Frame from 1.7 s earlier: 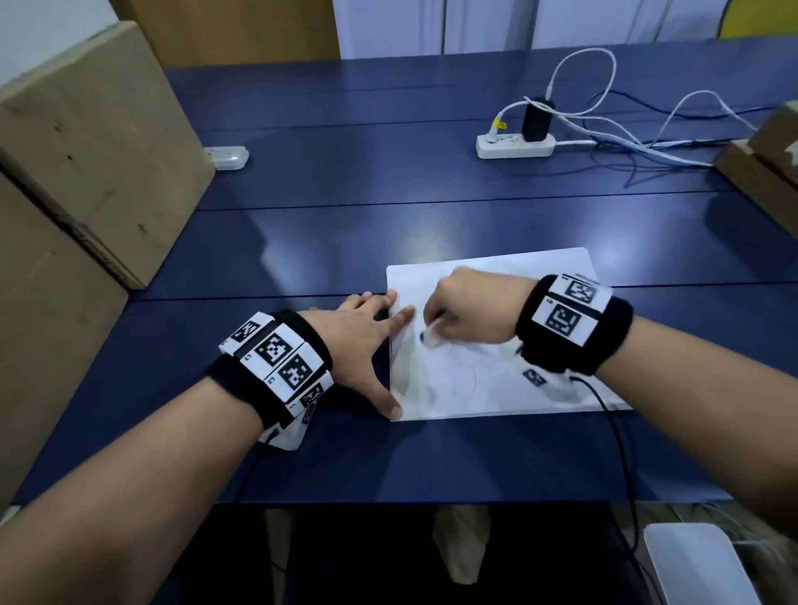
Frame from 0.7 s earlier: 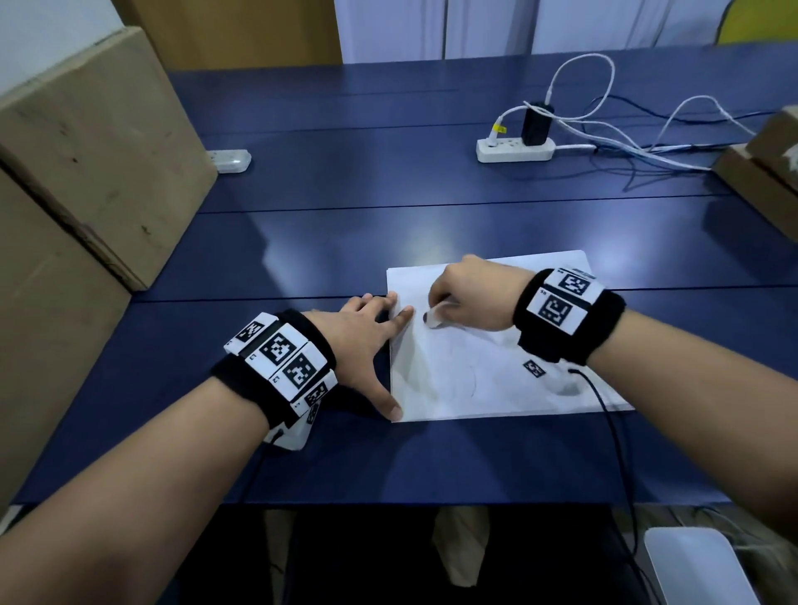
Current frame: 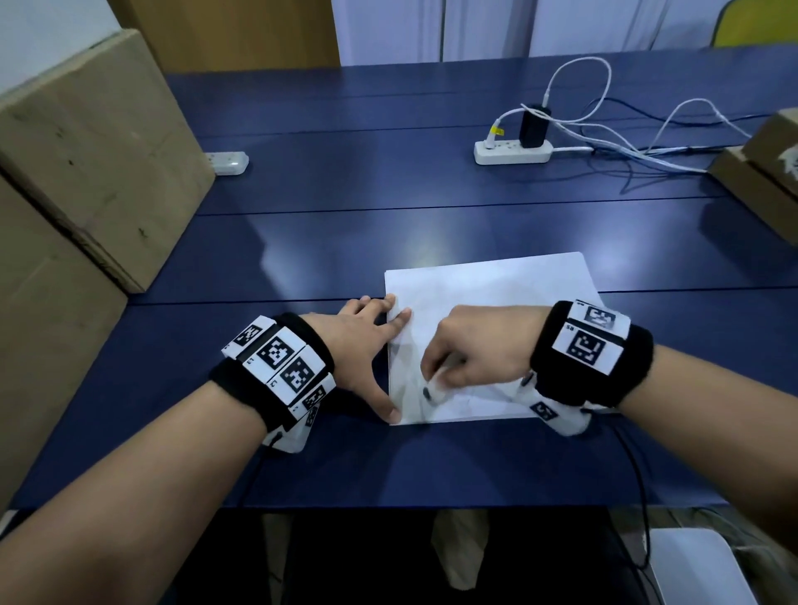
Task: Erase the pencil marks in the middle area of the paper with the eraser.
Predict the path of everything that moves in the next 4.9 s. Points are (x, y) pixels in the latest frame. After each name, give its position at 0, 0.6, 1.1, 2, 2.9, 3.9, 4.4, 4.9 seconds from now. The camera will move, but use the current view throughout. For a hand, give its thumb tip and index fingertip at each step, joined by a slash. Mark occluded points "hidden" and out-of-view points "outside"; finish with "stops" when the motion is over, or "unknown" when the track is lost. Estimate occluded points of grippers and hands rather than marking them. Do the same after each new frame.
small white eraser: (435, 388) (433, 377) (436, 372) (433, 397) (447, 407) (446, 403) (445, 391) (446, 382)
right hand: (436, 383)/(433, 386) (436, 369)/(426, 370) (435, 367)/(433, 364) (435, 390)/(429, 394) (448, 401)/(441, 402) (450, 394)/(441, 398) (446, 383)/(442, 384) (446, 373)/(445, 375)

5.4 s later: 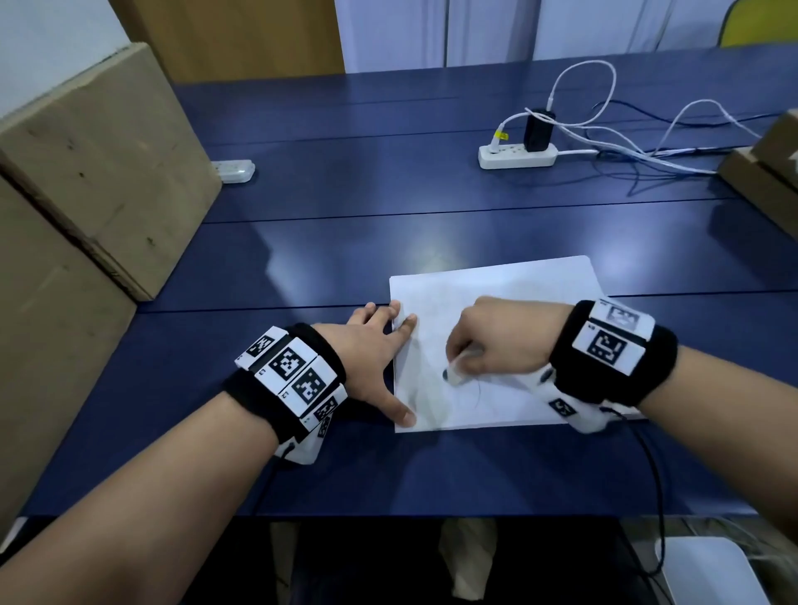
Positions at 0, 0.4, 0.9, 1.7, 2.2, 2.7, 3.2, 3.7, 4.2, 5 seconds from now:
small white eraser: (455, 371) (459, 392) (459, 385) (456, 380) (461, 400) (464, 410) (464, 407) (465, 388) (459, 403) (473, 331)
left hand: (408, 426)/(411, 314) (409, 426)/(412, 315) (408, 427)/(411, 315) (410, 426)/(410, 314) (409, 426)/(409, 313) (411, 425)/(410, 314) (410, 425)/(411, 313) (410, 423)/(418, 313) (422, 411)/(421, 314) (426, 411)/(420, 313)
right hand: (450, 368)/(462, 369) (460, 387)/(474, 391) (457, 382)/(473, 384) (457, 377)/(465, 379) (461, 394)/(470, 396) (465, 408)/(473, 413) (466, 403)/(465, 406) (462, 388)/(467, 389) (459, 395)/(452, 399) (471, 331)/(483, 336)

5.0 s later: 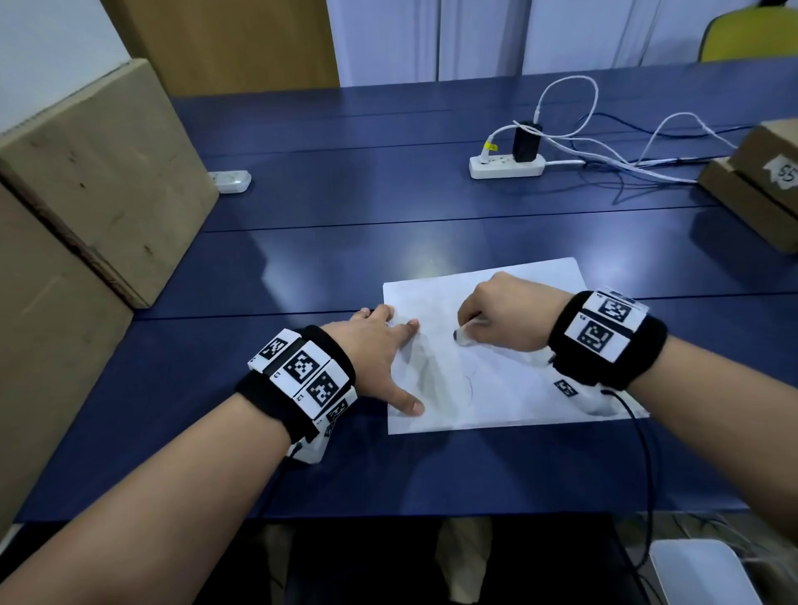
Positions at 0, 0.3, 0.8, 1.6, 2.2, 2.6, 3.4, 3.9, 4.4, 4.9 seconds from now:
small white eraser: (464, 334) (466, 371) (470, 356) (477, 405) (482, 382) (476, 404) (479, 370) (468, 394) (466, 405) (476, 409)
right hand: (462, 335)/(474, 339) (464, 370)/(467, 370) (465, 358)/(474, 359) (473, 400)/(484, 403) (477, 379)/(486, 380) (471, 400)/(473, 401) (478, 367)/(490, 374) (472, 387)/(468, 397) (469, 400)/(469, 410) (477, 403)/(489, 411)

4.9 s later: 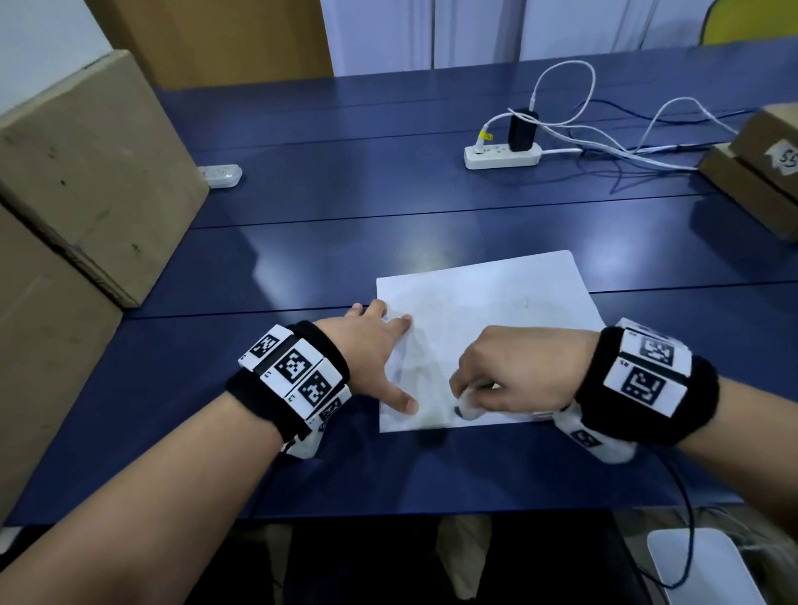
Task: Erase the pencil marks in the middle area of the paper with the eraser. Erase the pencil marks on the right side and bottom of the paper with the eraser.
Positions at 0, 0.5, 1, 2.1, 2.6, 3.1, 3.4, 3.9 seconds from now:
small white eraser: (469, 405) (462, 401) (554, 301) (498, 282) (507, 275) (504, 280) (495, 300) (502, 284)
left hand: (414, 413)/(405, 314) (412, 413)/(405, 315) (417, 398)/(411, 310) (466, 350)/(450, 299) (480, 350)/(455, 300) (483, 349)/(457, 297) stops
right hand: (470, 400)/(482, 407) (466, 393)/(470, 406) (544, 305)/(550, 306) (499, 286)/(498, 288) (502, 282)/(509, 282) (499, 285)/(504, 285) (499, 301)/(498, 302) (500, 287)/(503, 287)

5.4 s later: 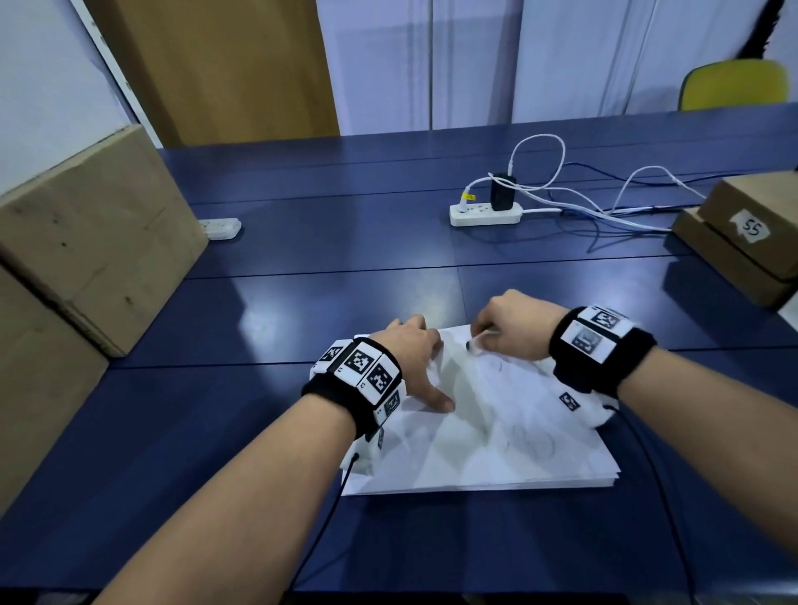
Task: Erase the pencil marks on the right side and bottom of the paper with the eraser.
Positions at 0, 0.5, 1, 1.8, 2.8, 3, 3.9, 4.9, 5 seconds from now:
small white eraser: (476, 343) (476, 356) (483, 382) (480, 336) (482, 349) (484, 368) (488, 351) (485, 332) (485, 331)
left hand: (450, 409)/(433, 351) (450, 409)/(432, 351) (450, 410)/(432, 348) (450, 408)/(433, 351) (467, 399)/(437, 350) stops
right hand: (474, 347)/(474, 348) (480, 356)/(478, 357) (486, 379)/(481, 380) (478, 337)/(481, 339) (487, 348)/(481, 350) (486, 363)/(482, 362) (486, 355)/(489, 351) (481, 333)/(485, 329) (480, 335)/(486, 334)

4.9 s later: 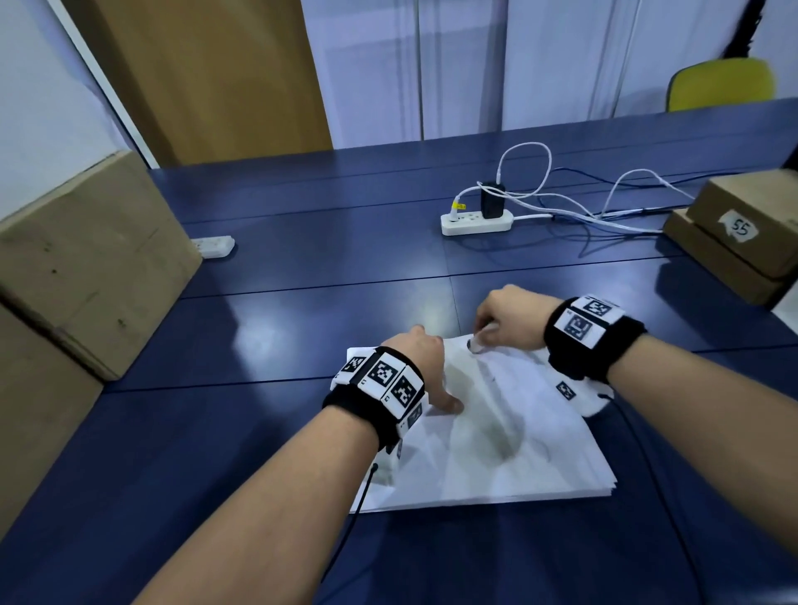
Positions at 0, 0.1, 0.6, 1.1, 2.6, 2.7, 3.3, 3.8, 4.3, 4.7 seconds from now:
small white eraser: (478, 342) (477, 341) (483, 346) (484, 350) (486, 356) (495, 388) (482, 360) (486, 349) (487, 340) (488, 357)
left hand: (460, 409)/(431, 364) (459, 410)/(432, 364) (460, 411)/(433, 363) (460, 410)/(430, 360) (462, 407)/(430, 355) (461, 408)/(430, 354) (454, 414)/(450, 356) stops
right hand: (473, 344)/(478, 339) (472, 345)/(479, 344) (478, 350)/(482, 348) (480, 355)/(487, 353) (487, 357)/(490, 354) (496, 386)/(494, 384) (482, 359)/(484, 355) (484, 351)/(488, 347) (484, 340)/(489, 338) (488, 357)/(490, 354)

